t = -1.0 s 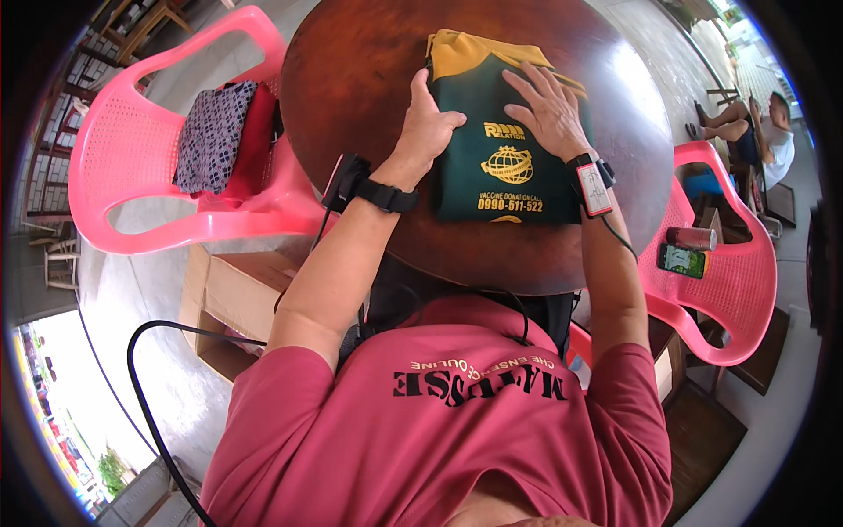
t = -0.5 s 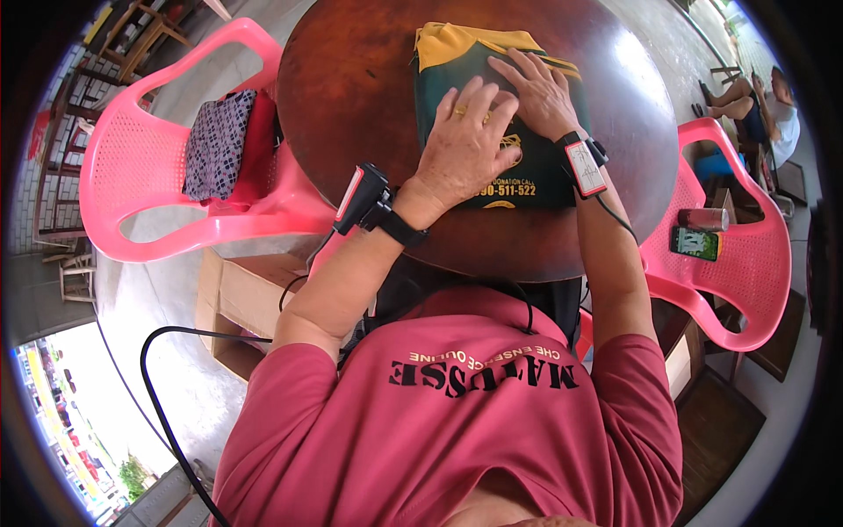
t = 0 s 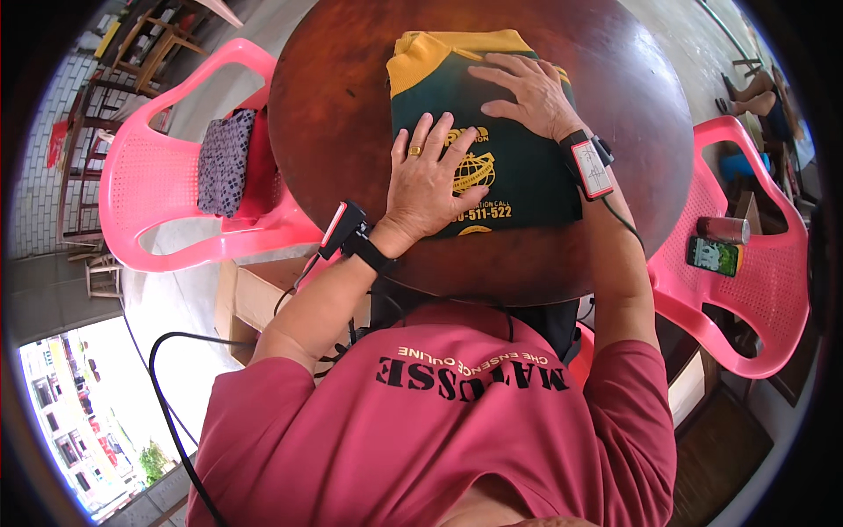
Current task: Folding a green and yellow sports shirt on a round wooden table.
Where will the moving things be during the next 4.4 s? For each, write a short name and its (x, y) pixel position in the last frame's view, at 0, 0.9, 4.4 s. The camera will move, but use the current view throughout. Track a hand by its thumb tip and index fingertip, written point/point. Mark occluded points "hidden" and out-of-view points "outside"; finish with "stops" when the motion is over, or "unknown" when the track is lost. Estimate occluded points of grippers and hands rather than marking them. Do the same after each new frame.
right hand: (484, 110)/(474, 73) (498, 110)/(503, 71) unknown

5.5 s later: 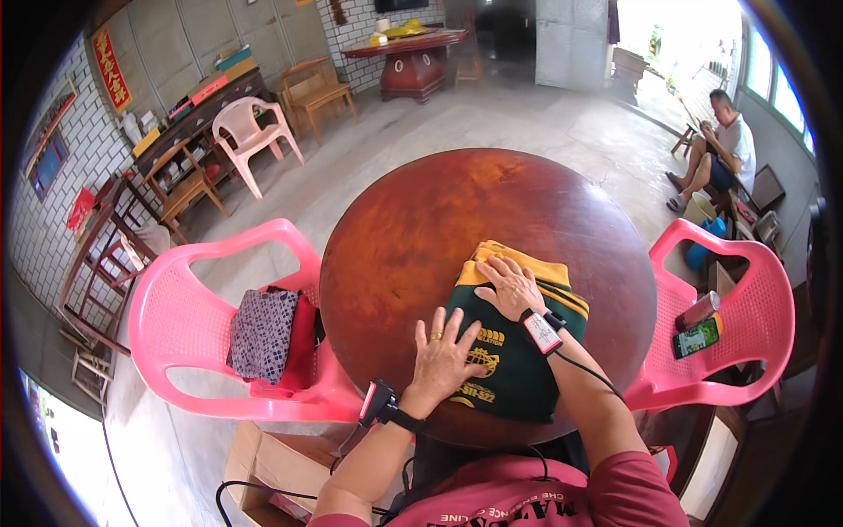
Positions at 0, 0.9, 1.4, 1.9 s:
left hand: (485, 370)/(478, 325) (528, 423)/(530, 363) (493, 361)/(503, 334) (509, 388)/(492, 334)
right hand: (479, 292)/(484, 264) (509, 311)/(500, 283) (547, 297)/(557, 271) (481, 321)/(471, 288)

